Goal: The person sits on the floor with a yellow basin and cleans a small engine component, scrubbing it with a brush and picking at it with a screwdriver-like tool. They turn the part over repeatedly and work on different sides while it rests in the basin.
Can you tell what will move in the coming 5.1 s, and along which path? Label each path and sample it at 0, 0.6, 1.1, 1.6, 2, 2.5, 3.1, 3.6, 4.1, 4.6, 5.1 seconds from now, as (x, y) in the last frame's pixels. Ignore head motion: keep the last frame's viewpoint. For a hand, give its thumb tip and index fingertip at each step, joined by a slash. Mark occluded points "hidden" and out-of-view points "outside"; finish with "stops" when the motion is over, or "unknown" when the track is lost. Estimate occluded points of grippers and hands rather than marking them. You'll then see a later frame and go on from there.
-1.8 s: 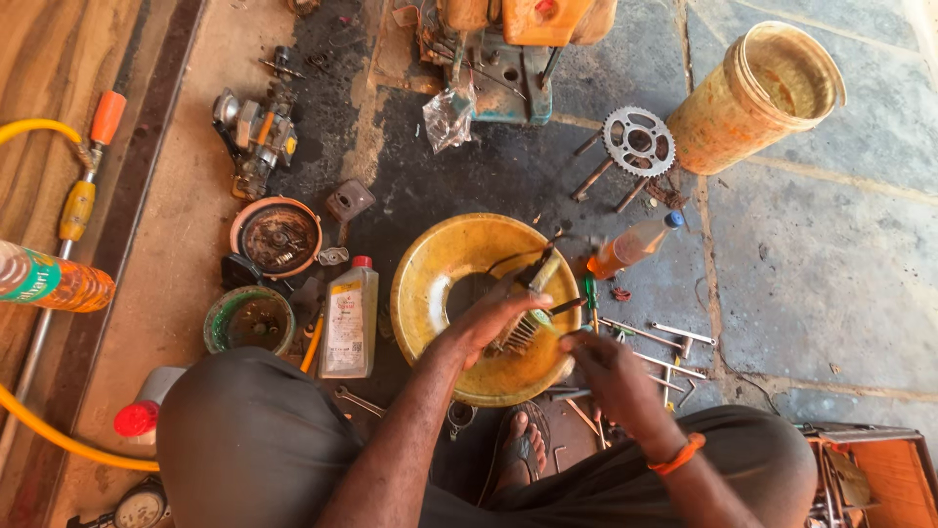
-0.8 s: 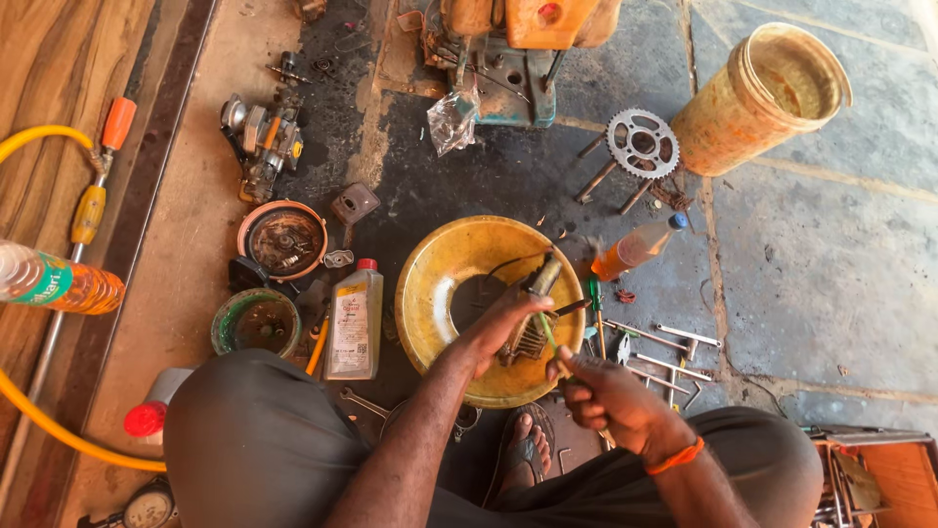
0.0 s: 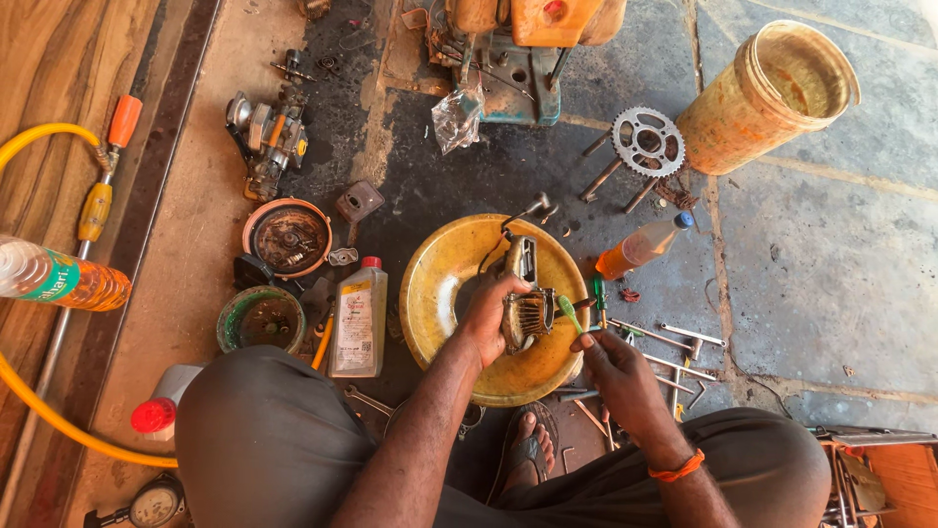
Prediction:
small finned metal engine block with ignition lead: (525, 302) (529, 288) (524, 283) (521, 283) (521, 289) (520, 295) (512, 290) (498, 285) (515, 294) (514, 281) (518, 283)
green toothbrush: (575, 321) (541, 324) (530, 301) (521, 313) (523, 325) (529, 330) (523, 338) (529, 340) (529, 325) (529, 308) (515, 321)
left hand: (524, 281)/(530, 275) (517, 257)/(513, 252) (508, 255)/(510, 255) (497, 248)/(488, 242) (507, 253)/(506, 249) (500, 251)/(513, 255) (487, 260)/(498, 260) (472, 258)/(470, 258) (488, 258)/(493, 259) (499, 251)/(487, 247) (508, 262)/(506, 260)
right hand: (588, 344)/(576, 355) (552, 341)/(555, 341) (537, 330)/(541, 335) (527, 329)/(528, 334) (529, 342)/(543, 347) (540, 349)/(553, 354) (533, 352)/(535, 330) (538, 353)/(545, 350) (495, 348)/(498, 350) (544, 318)/(532, 341) (511, 329)/(508, 353)

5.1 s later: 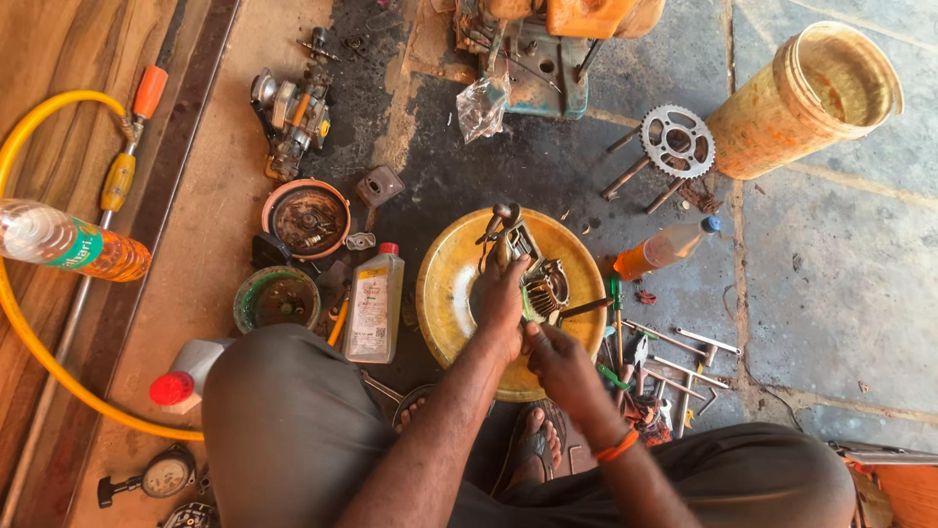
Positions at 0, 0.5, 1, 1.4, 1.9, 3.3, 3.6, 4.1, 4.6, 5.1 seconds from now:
green toothbrush: (529, 317) (541, 312) (547, 308) (567, 294) (554, 301) (552, 310) (557, 314) (560, 307) stops
left hand: (525, 256)/(522, 254) (529, 265)/(508, 255) (541, 263)/(521, 252) (544, 264)/(510, 245) (544, 260)/(514, 235) (547, 265)/(513, 243) (549, 263)/(523, 239) (548, 262)/(521, 241) (564, 270)/(524, 239) (556, 269)/(515, 237)
right hand: (524, 324)/(520, 348) (547, 323)/(545, 328) (546, 322)/(546, 334) (582, 310)/(594, 318) (559, 317)/(561, 325) (553, 317)/(560, 314) (569, 325)/(551, 346) (569, 315)/(559, 342) (576, 316)/(588, 326) (569, 312)/(585, 332)

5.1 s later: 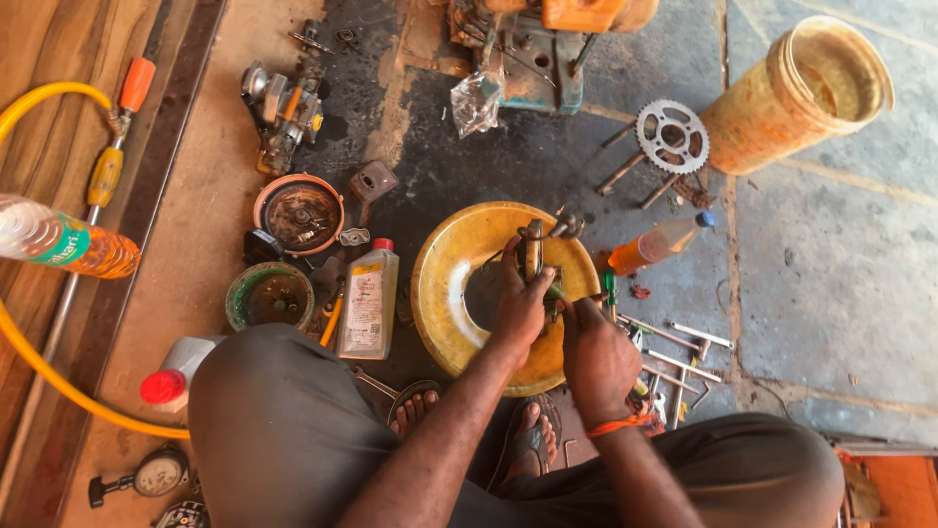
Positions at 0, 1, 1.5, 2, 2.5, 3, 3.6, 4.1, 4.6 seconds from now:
small finned metal engine block with ignition lead: (538, 267) (543, 281) (526, 284) (511, 271) (524, 261) (517, 259) (510, 266) stops
green toothbrush: (560, 298) (543, 320) (530, 314) (559, 291) (547, 300) (534, 310) (519, 318) (521, 308) (521, 310)
left hand: (552, 265)/(511, 232) (541, 277)/(524, 252) (533, 279)/(507, 254) (511, 257)/(474, 239) (512, 240)/(507, 237) (528, 245)/(511, 232) (516, 248)/(507, 244) (508, 245)/(507, 247) (503, 245)/(509, 246)
right hand: (564, 307)/(580, 327) (552, 315)/(540, 339) (536, 318)/(524, 344) (554, 283)/(546, 309) (490, 308)/(493, 298) (546, 326)/(538, 338) (526, 322)/(521, 348) (523, 336)/(517, 356) (525, 340)/(520, 353)

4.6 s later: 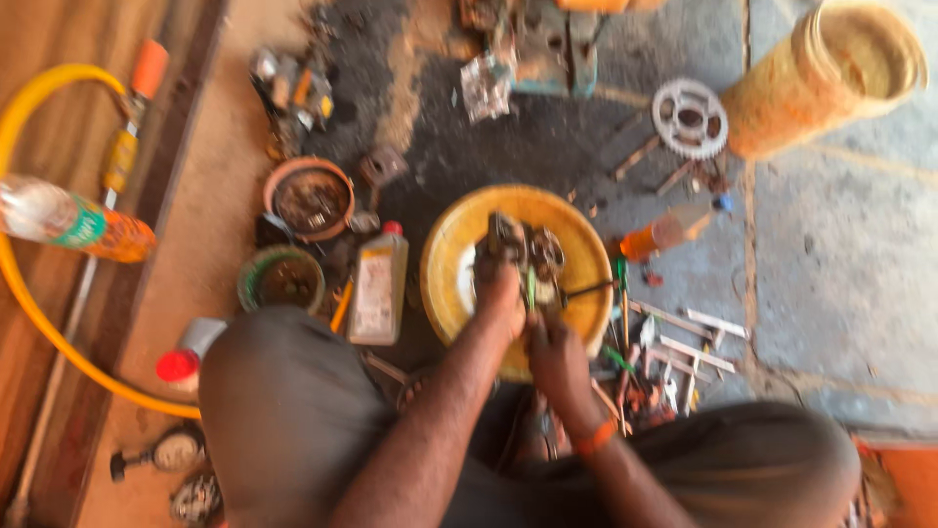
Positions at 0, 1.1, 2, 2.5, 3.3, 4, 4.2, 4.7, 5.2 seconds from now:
small finned metal engine block with ignition lead: (526, 252) (542, 276) (565, 280) (568, 285) (581, 284) (576, 290) (578, 293) (570, 283) (574, 282)
green toothbrush: (531, 296) (548, 325) (562, 301) (575, 314) (565, 294) (564, 300) (564, 304) (553, 311) (558, 292)
left hand: (513, 230)/(519, 232) (534, 225)/(555, 239) (545, 233)/(564, 244) (549, 238)/(569, 250) (540, 224)/(566, 244) (549, 232)/(573, 249) (548, 239)/(576, 253) (538, 234)/(565, 248) (535, 233)/(560, 256)
right hand: (534, 326)/(529, 340) (563, 331)/(571, 334) (571, 328)/(579, 335) (580, 326)/(588, 334) (572, 326)/(576, 346) (574, 324)/(579, 340) (572, 328)/(578, 341) (564, 325)/(569, 334) (566, 323)/(570, 331)

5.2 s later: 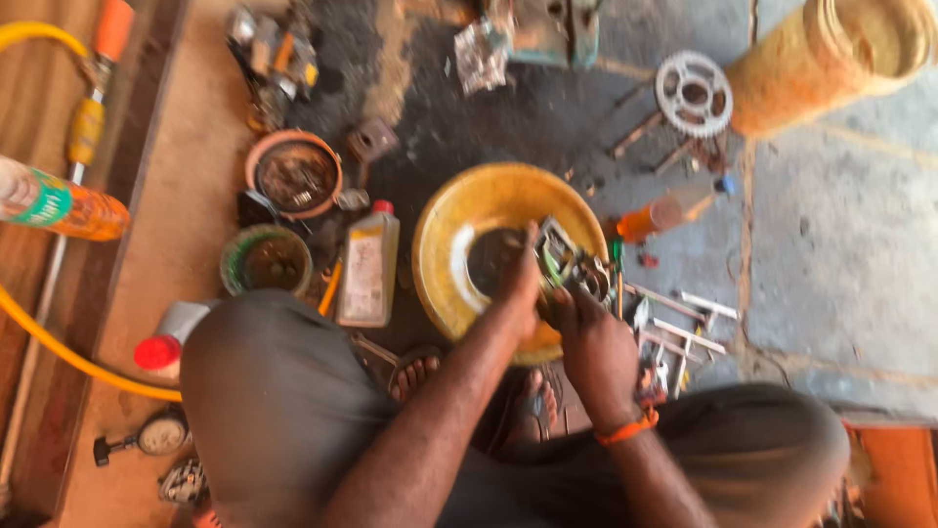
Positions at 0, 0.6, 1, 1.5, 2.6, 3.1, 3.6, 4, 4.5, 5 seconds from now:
small finned metal engine block with ignition lead: (569, 264) (563, 271) (508, 216) (502, 209) (536, 233) (534, 231) (509, 223) (515, 225) (529, 241) (525, 254)
green toothbrush: (553, 274) (542, 283) (527, 286) (512, 288) (526, 262) (534, 266) (526, 281) (515, 291) (539, 261) (542, 245)
left hand: (530, 213)/(555, 238) (528, 222)/(550, 236) (441, 172)/(491, 175) (469, 169)/(485, 171) (486, 186)/(517, 192) (494, 183)/(522, 197) (468, 189)/(495, 188) (472, 181)/(510, 193) (517, 198)/(532, 218) (520, 210)/(535, 239)
right hand: (561, 306)/(564, 314) (552, 319)/(558, 324) (600, 287)/(599, 307) (508, 287)/(521, 289) (538, 288)/(516, 293) (542, 293)/(533, 305) (516, 277)/(537, 258) (515, 317)/(511, 299) (560, 280)/(561, 277) (562, 280)/(565, 267)

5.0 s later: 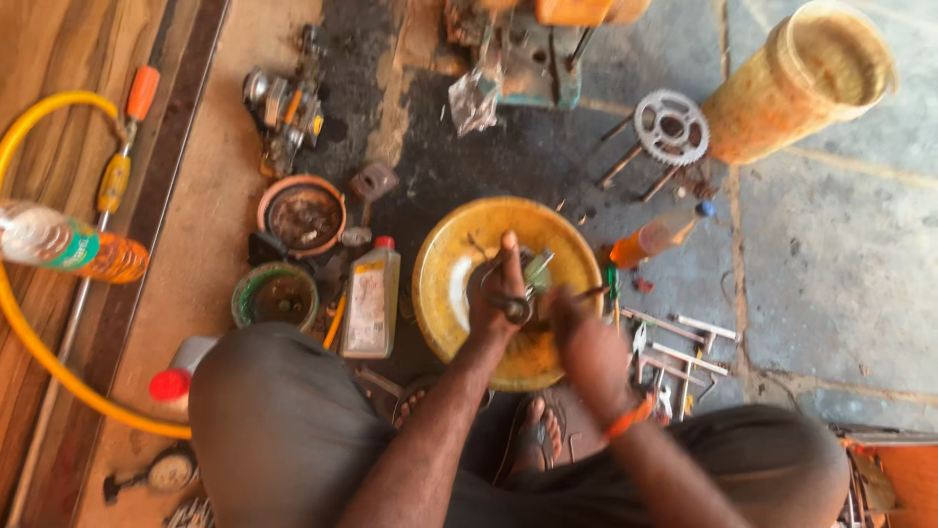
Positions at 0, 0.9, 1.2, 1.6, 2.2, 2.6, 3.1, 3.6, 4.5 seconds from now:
small finned metal engine block with ignition lead: (522, 282) (525, 297) (526, 296) (526, 296) (530, 296) (527, 291) (521, 282) (516, 262) (536, 279)
green toothbrush: (539, 273) (545, 285) (552, 284) (545, 305) (544, 286) (561, 270) (564, 275) (556, 281) (541, 295)
left hand: (515, 239)/(532, 267) (537, 236)/(521, 241) (513, 229)/(539, 279) (518, 235)/(540, 253) (543, 256)/(539, 236) (535, 255)/(533, 262) (510, 234)/(515, 238) (511, 224)/(518, 238) (544, 243)/(546, 257)
right hand: (560, 306)/(563, 293) (557, 308)/(566, 313) (555, 307)/(568, 317) (549, 309)/(563, 314) (560, 300)/(568, 308) (564, 291)/(568, 299) (556, 280)/(563, 285) (501, 313)/(506, 318) (547, 302)/(551, 322)

